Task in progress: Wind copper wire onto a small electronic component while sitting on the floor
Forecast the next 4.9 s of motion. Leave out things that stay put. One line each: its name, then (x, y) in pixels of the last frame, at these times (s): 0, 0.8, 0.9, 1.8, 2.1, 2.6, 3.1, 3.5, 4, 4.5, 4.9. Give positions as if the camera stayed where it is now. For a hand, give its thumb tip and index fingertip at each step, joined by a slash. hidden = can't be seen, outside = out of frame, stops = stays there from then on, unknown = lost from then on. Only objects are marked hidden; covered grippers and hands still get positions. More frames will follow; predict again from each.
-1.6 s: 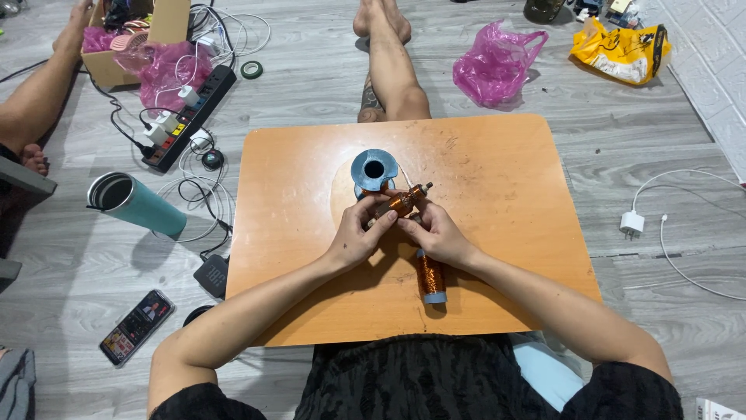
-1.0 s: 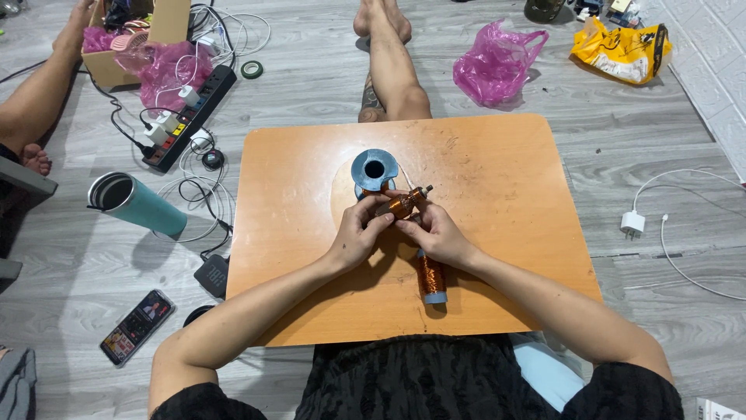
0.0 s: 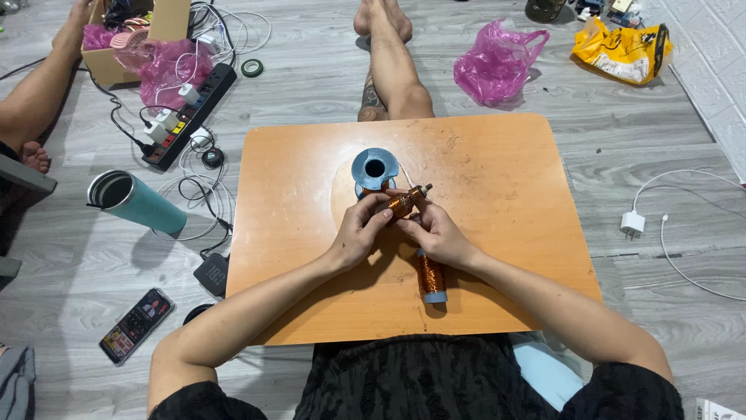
right hand: (395, 216)/(390, 214) (400, 217)/(396, 198) (401, 219)/(399, 199) (399, 215)/(393, 187) (402, 215)/(395, 186) (402, 217)/(396, 191) (398, 215)/(393, 185) (397, 212)/(392, 183) (400, 218)/(391, 197) (403, 214)/(399, 188) (402, 216)/(394, 200)

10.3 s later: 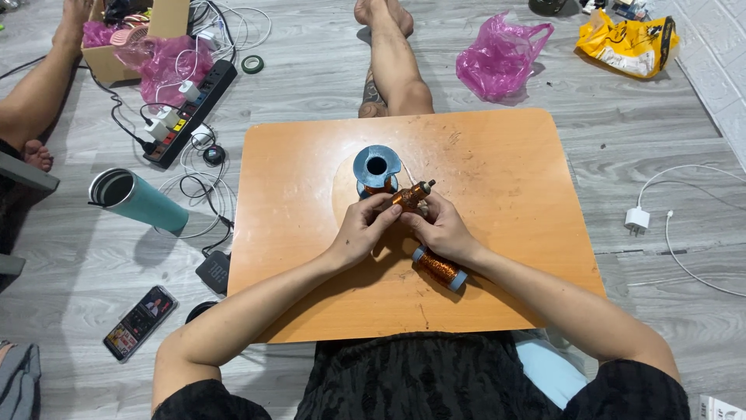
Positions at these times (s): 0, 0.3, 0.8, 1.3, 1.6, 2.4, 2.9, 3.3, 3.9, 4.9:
left hand: (401, 210)/(406, 211) (397, 214)/(407, 208) (400, 213)/(401, 212) (401, 214)/(405, 215) (399, 211)/(402, 216) (398, 212)/(401, 220) (392, 210)/(398, 204) (391, 209)/(396, 196) (392, 210)/(398, 199) (399, 214)/(403, 201)
right hand: (404, 214)/(398, 194) (398, 216)/(398, 195) (395, 214)/(390, 194) (397, 217)/(392, 200) (396, 216)/(393, 202) (398, 220)/(392, 196) (397, 220)/(392, 188) (400, 214)/(392, 179) (398, 218)/(393, 184) (402, 214)/(397, 185)

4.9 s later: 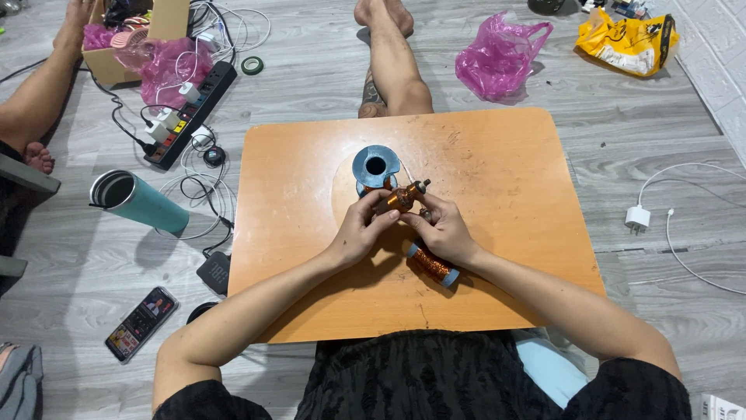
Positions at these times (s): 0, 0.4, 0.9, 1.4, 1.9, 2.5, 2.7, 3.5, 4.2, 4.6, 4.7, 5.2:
left hand: (399, 214)/(403, 200) (398, 208)/(398, 195) (399, 211)/(401, 197) (401, 209)/(403, 199) (402, 213)/(404, 204) (399, 214)/(404, 207) (400, 211)/(408, 202) (393, 207)/(402, 199) (396, 205)/(397, 193) (401, 209)/(397, 194) (396, 206)/(395, 191) (390, 201)/(392, 186)
right hand: (401, 214)/(397, 184) (403, 211)/(394, 182) (409, 209)/(393, 184) (401, 218)/(397, 179) (395, 221)/(393, 184) (396, 221)/(392, 189) (394, 223)/(391, 190) (396, 218)/(394, 182) (407, 212)/(408, 203) (407, 220)/(404, 209) (397, 220)/(395, 207) (396, 206)/(393, 186)

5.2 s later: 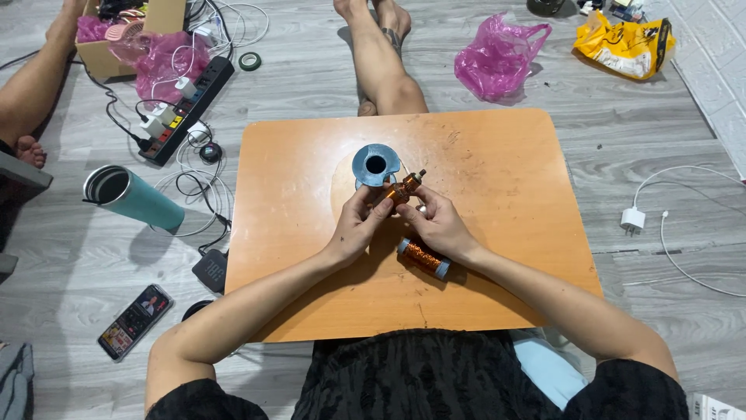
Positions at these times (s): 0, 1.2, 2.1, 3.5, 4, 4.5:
left hand: (390, 200)/(392, 184) (386, 194)/(394, 187) (400, 204)/(401, 209) (397, 198)/(411, 216) (395, 206)/(400, 202) (396, 202)/(399, 196)
right hand: (396, 204)/(393, 184) (400, 215)/(397, 187) (388, 216)/(403, 203) (394, 221)/(387, 189) (398, 216)/(389, 183) (401, 220)/(393, 186)

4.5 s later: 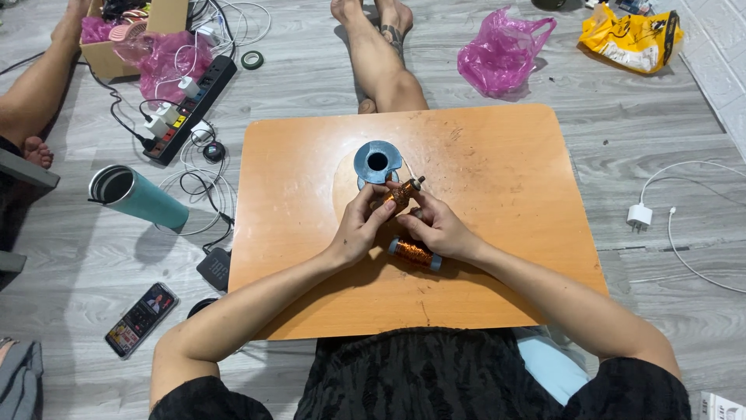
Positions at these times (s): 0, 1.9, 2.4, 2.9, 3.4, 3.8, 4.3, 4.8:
right hand: (402, 218)/(394, 185) (407, 205)/(402, 181) (405, 206)/(399, 180) (406, 207)/(399, 180) (416, 206)/(408, 182) (407, 211)/(398, 180) (401, 214)/(392, 178) (401, 214)/(394, 183)

